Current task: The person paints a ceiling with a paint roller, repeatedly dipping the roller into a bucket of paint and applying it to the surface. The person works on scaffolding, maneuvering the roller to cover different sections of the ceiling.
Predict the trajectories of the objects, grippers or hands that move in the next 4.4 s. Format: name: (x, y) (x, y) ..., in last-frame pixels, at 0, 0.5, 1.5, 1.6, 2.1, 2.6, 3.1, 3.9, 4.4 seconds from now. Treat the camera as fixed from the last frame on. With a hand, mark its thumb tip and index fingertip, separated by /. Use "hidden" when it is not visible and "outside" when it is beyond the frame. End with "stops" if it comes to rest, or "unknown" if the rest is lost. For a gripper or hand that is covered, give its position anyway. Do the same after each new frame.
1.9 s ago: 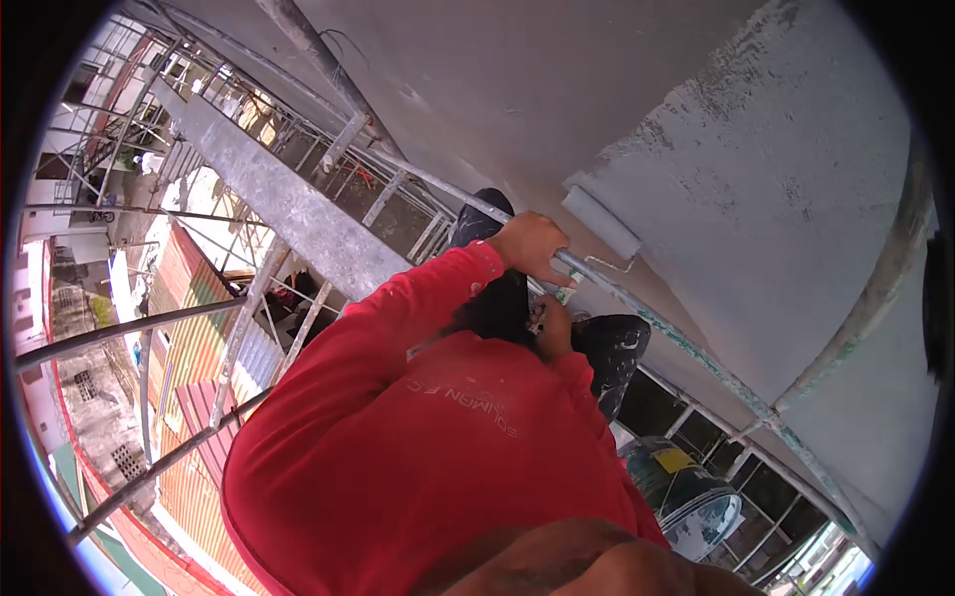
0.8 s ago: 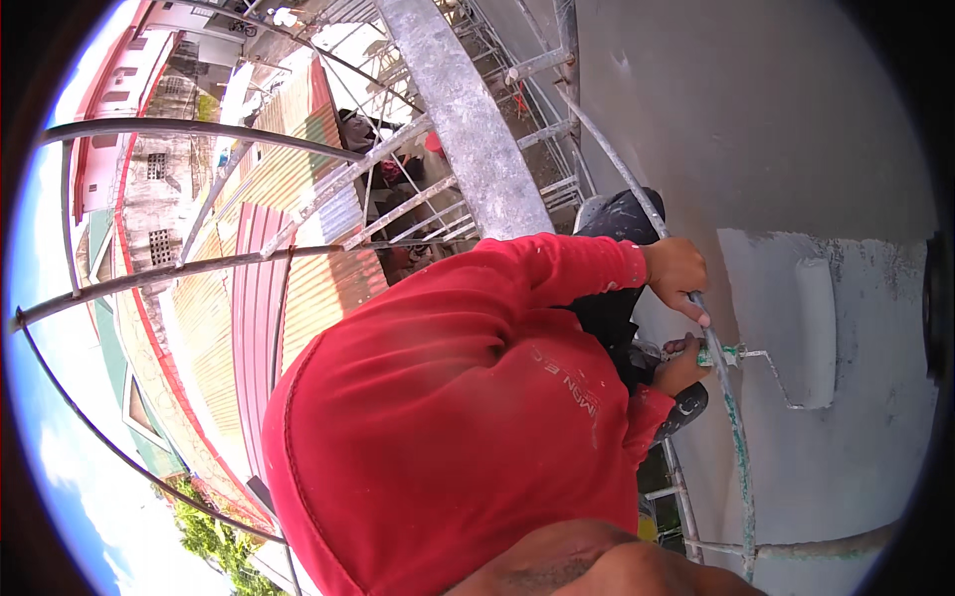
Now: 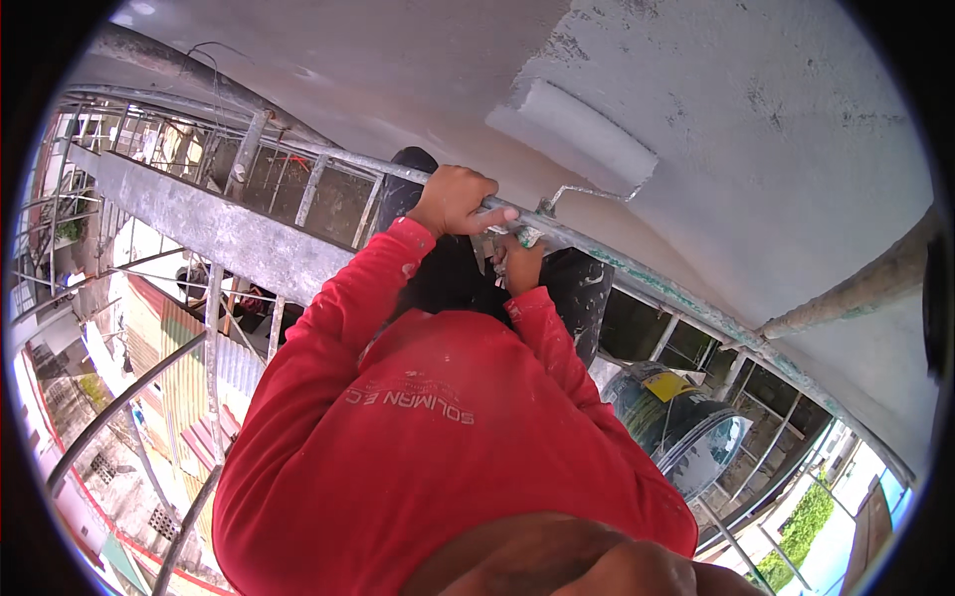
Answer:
paint roller with green handle: (563, 189) (533, 197) (572, 160) (567, 161) (609, 109) (558, 114) (536, 169) (579, 185) (571, 181)
left hand: (514, 215)/(478, 202) (515, 211)/(481, 199) (564, 201)/(547, 197) (557, 203)/(544, 204) (599, 152)/(594, 155) (541, 161)/(530, 164) (528, 223)/(518, 237) (568, 229)/(555, 247) (561, 228)/(547, 243)
right hand: (505, 233)/(505, 244) (487, 250)/(487, 255) (516, 203)/(521, 204) (505, 209)/(511, 208) (544, 236)/(579, 212) (543, 257)/(551, 247) (634, 290)/(648, 266) (660, 280)/(648, 269) (662, 282)/(649, 271)

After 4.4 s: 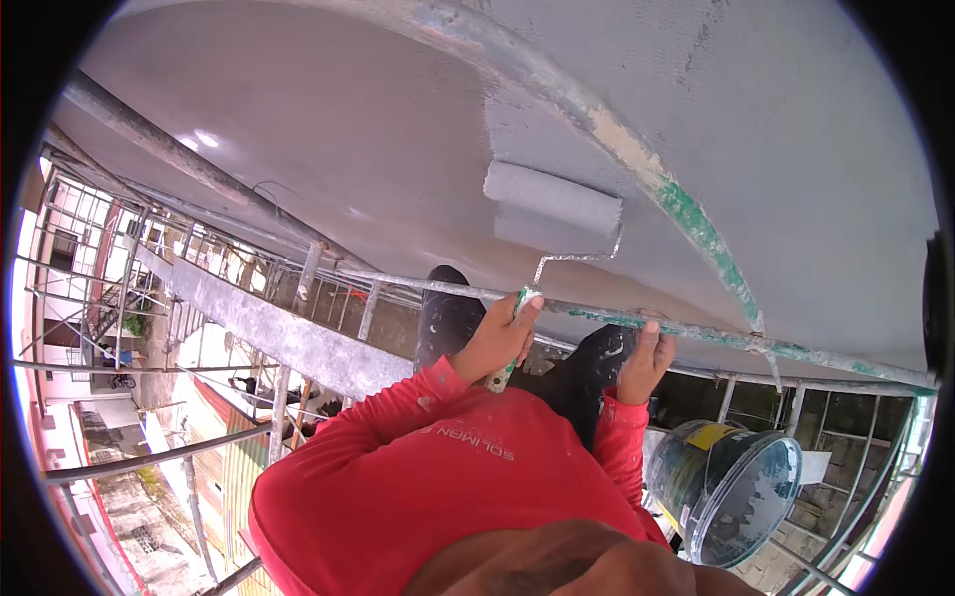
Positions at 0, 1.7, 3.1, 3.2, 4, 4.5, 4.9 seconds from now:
paint roller with green handle: (543, 259) (597, 193) outside outside (798, 60) hidden hidden
left hand: (541, 298)/(540, 316) (601, 242)/(591, 266) (738, 32)/(720, 77) (749, 20)/(732, 66) (233, 18)/outside outside outside
right hand: (653, 324)/(642, 320) (639, 316)/(635, 306) (761, 307)/(786, 300) (770, 273)/(797, 265) (744, 248)/(765, 212) unknown

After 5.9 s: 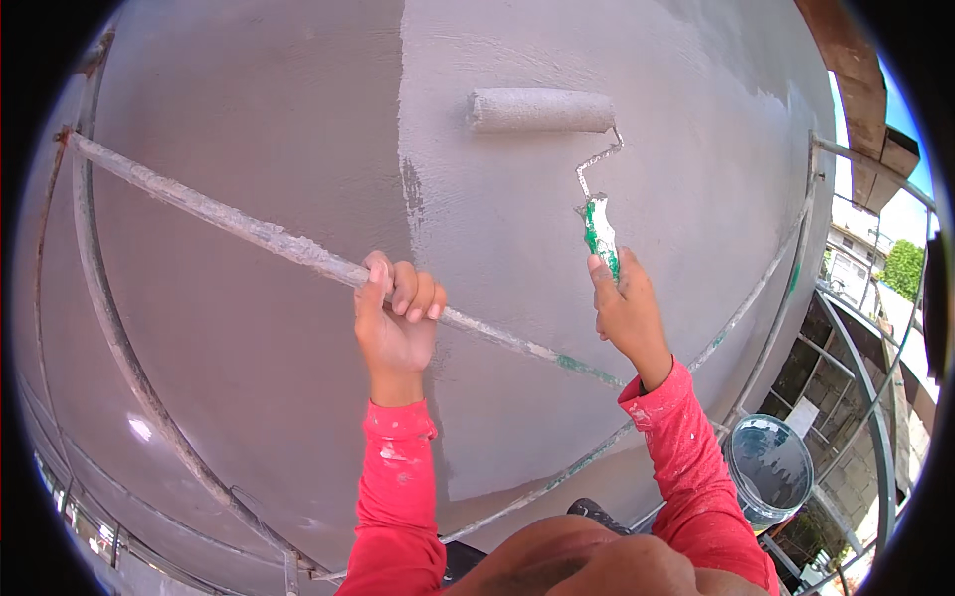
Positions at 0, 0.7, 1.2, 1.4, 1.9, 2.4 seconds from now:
paint roller with green handle: (580, 170) outside (509, 9) (527, 88) (597, 72) (642, 116)
right hand: (595, 255)/(602, 272) outside/(506, 15) (512, 58)/(530, 82) (547, 164)/(564, 186) (605, 128)/(610, 154) (616, 65)/(623, 85)

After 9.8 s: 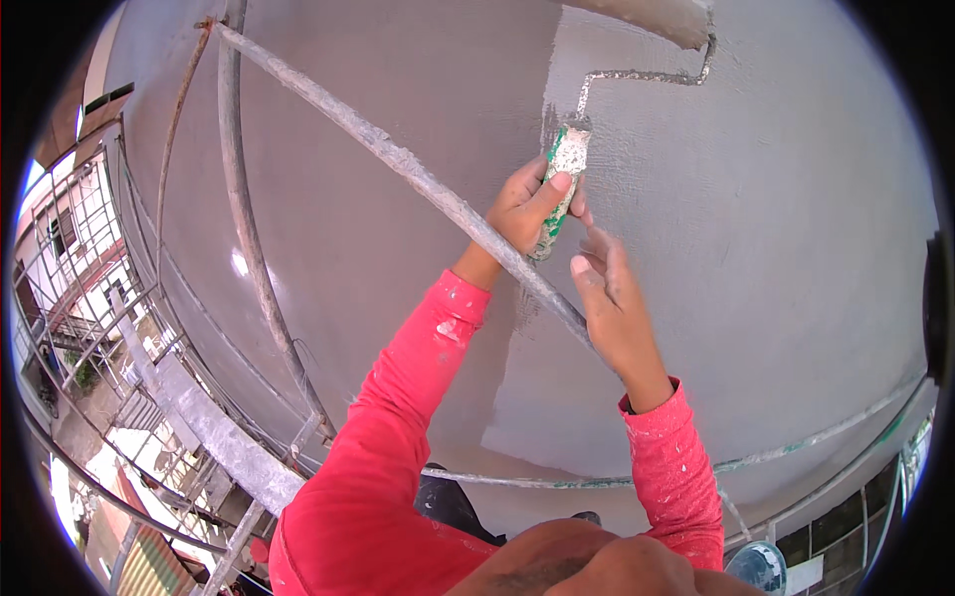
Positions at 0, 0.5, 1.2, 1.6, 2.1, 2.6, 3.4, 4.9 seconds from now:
paint roller with green handle: (589, 77) (481, 187) (484, 67) (485, 6) outside (508, 4) (473, 262) (458, 444)
left hand: (565, 174)/(585, 179) (469, 259)/(491, 269) (464, 130)/(488, 158) (467, 54)/(492, 84) outside outside/(520, 16) (454, 324)/(469, 349) (466, 449)/(458, 446)
right hand: (585, 261)/(591, 232) (597, 357)/(608, 356) (595, 356)/(610, 358) (597, 354)/(612, 360) (596, 354)/(612, 370) (600, 355)/(622, 376) (608, 353)/(618, 362) (590, 357)/(609, 358)

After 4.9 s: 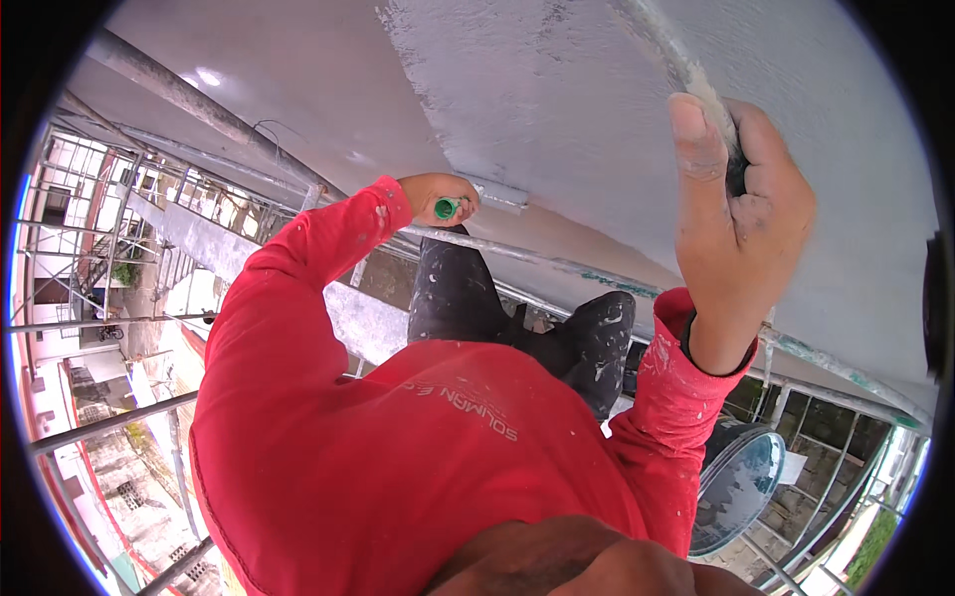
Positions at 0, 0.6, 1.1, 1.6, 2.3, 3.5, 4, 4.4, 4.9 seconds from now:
paint roller with green handle: (467, 198) (467, 192) (465, 186) (460, 190) (416, 111) outside (481, 195) (483, 204) (492, 192)
left hand: (478, 205)/(468, 202) (470, 219)/(462, 219) (476, 207)/(471, 210) (475, 214)/(469, 217) (396, 194)/(397, 231) (425, 89)/(446, 132) (469, 246)/(463, 273) (482, 237)/(474, 239) (481, 263)/(468, 267)
right hand: (666, 108)/(698, 121) (661, 101)/(696, 124) (696, 96)/(706, 116) (698, 89)/(711, 111) (677, 105)/(710, 137) (667, 106)/(705, 151) (673, 101)/(708, 124) (664, 93)/(706, 134) (661, 98)/(715, 168)

